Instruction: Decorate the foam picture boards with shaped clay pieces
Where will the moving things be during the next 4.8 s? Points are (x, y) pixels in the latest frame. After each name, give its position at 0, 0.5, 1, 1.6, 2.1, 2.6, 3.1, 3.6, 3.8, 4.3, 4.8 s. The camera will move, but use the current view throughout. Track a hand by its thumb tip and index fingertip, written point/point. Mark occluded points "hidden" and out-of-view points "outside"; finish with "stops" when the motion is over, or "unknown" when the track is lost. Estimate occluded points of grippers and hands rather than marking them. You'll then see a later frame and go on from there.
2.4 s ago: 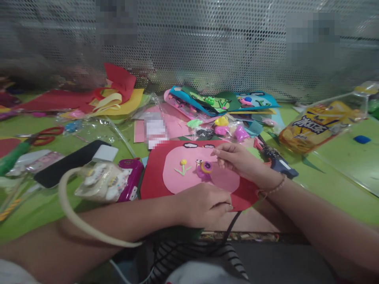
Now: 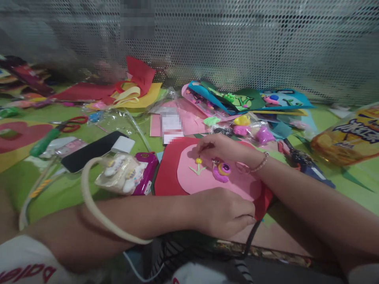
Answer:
left hand: (251, 222)/(249, 224) (250, 221)/(248, 224) (251, 222)/(248, 224) (250, 221)/(247, 224) (241, 203)/(235, 203) (220, 186)/(223, 188) (220, 187)/(221, 184) stops
right hand: (204, 154)/(197, 155) (204, 155)/(197, 156) (207, 156)/(198, 158) (206, 157)/(199, 158) (206, 156)/(200, 159) (206, 156)/(199, 158) (205, 156)/(199, 157) (205, 157)/(198, 157) (203, 157)/(198, 157) (203, 155)/(198, 157) (209, 157)/(205, 160)

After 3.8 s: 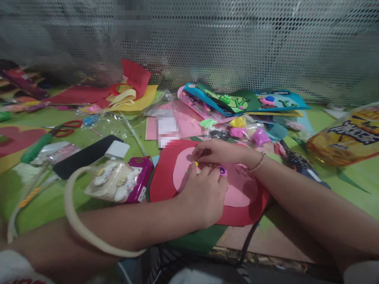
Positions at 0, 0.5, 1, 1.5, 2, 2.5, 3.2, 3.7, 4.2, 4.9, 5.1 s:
left hand: (218, 191)/(218, 188) (219, 191)/(219, 187) (218, 191)/(219, 187) (218, 191)/(219, 186) (218, 192)/(219, 186) (218, 191)/(219, 186) (232, 182)/(231, 193) (205, 149)/(208, 165) (205, 152)/(207, 167) (247, 231)/(234, 236) (247, 232)/(234, 235)
right hand: (199, 161)/(193, 161) (199, 159)/(194, 160) (205, 161)/(200, 164) (203, 162)/(205, 165) (203, 161)/(204, 164) (200, 160)/(202, 162) (198, 155)/(210, 163) (197, 149)/(211, 164) (199, 144)/(209, 153) (200, 148)/(200, 151) (202, 148)/(195, 152)

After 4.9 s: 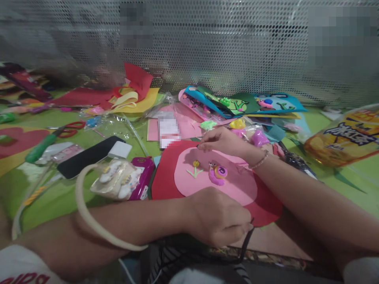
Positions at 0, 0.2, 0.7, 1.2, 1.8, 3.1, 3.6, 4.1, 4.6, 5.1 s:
small black-edged clay petal: (198, 147) (199, 148) (199, 147) (200, 138) (200, 138) (197, 144) (197, 154) (199, 160) (198, 163) (199, 163)
left hand: (246, 227)/(234, 233) (247, 229)/(234, 232) (245, 230)/(233, 231) (246, 234)/(231, 234) (244, 231)/(230, 232) (245, 221)/(230, 224) stops
right hand: (200, 149)/(200, 151) (202, 149)/(196, 152) (201, 150)/(202, 153) (201, 141)/(205, 138) (202, 140)/(205, 135) (200, 149)/(195, 147) (201, 156)/(199, 156) (204, 163)/(200, 163) stops

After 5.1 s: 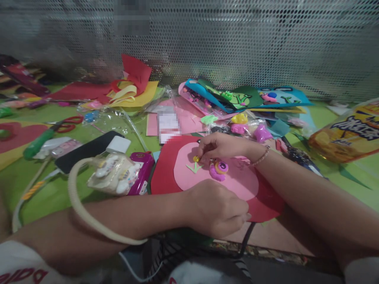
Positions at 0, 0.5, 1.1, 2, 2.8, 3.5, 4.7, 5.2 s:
right hand: (205, 161)/(200, 159) (205, 159)/(200, 160) (205, 161)/(200, 159) (205, 161)/(199, 160) (204, 163)/(203, 161) (204, 160)/(200, 160) (204, 164)/(206, 160) (202, 168)/(208, 162)

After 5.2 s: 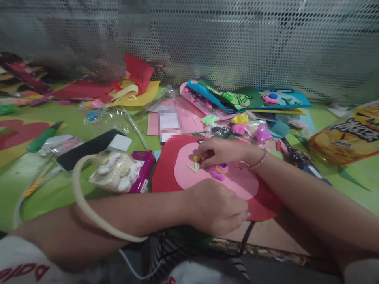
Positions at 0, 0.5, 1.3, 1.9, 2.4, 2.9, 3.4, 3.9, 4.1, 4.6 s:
left hand: (245, 216)/(231, 218) (245, 216)/(231, 217) (246, 216)/(231, 218) (246, 217)/(230, 217) (245, 215)/(230, 217) (240, 179)/(236, 200) (205, 143)/(204, 168) (202, 142)/(208, 164) (201, 143)/(208, 164) (256, 230)/(235, 233)
right hand: (203, 167)/(208, 161) (205, 162)/(204, 162) (206, 160)/(205, 160) (206, 158)/(206, 158) (202, 162)/(207, 157) (206, 152)/(223, 160) (199, 153)/(214, 159) (206, 144)/(209, 150) (207, 137)/(204, 140) (212, 135)/(222, 135)

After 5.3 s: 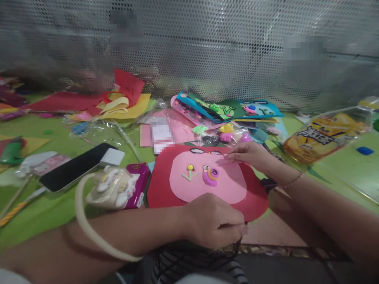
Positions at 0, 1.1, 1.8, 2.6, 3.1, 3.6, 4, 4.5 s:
left hand: (246, 231)/(224, 233) (241, 261)/(223, 257) (250, 264)/(226, 250) (247, 262)/(225, 250) (248, 259)/(226, 249) stops
right hand: (227, 155)/(229, 155) (228, 154)/(234, 154) (229, 152)/(231, 152) (232, 147)/(227, 148) (230, 148)/(228, 150) stops

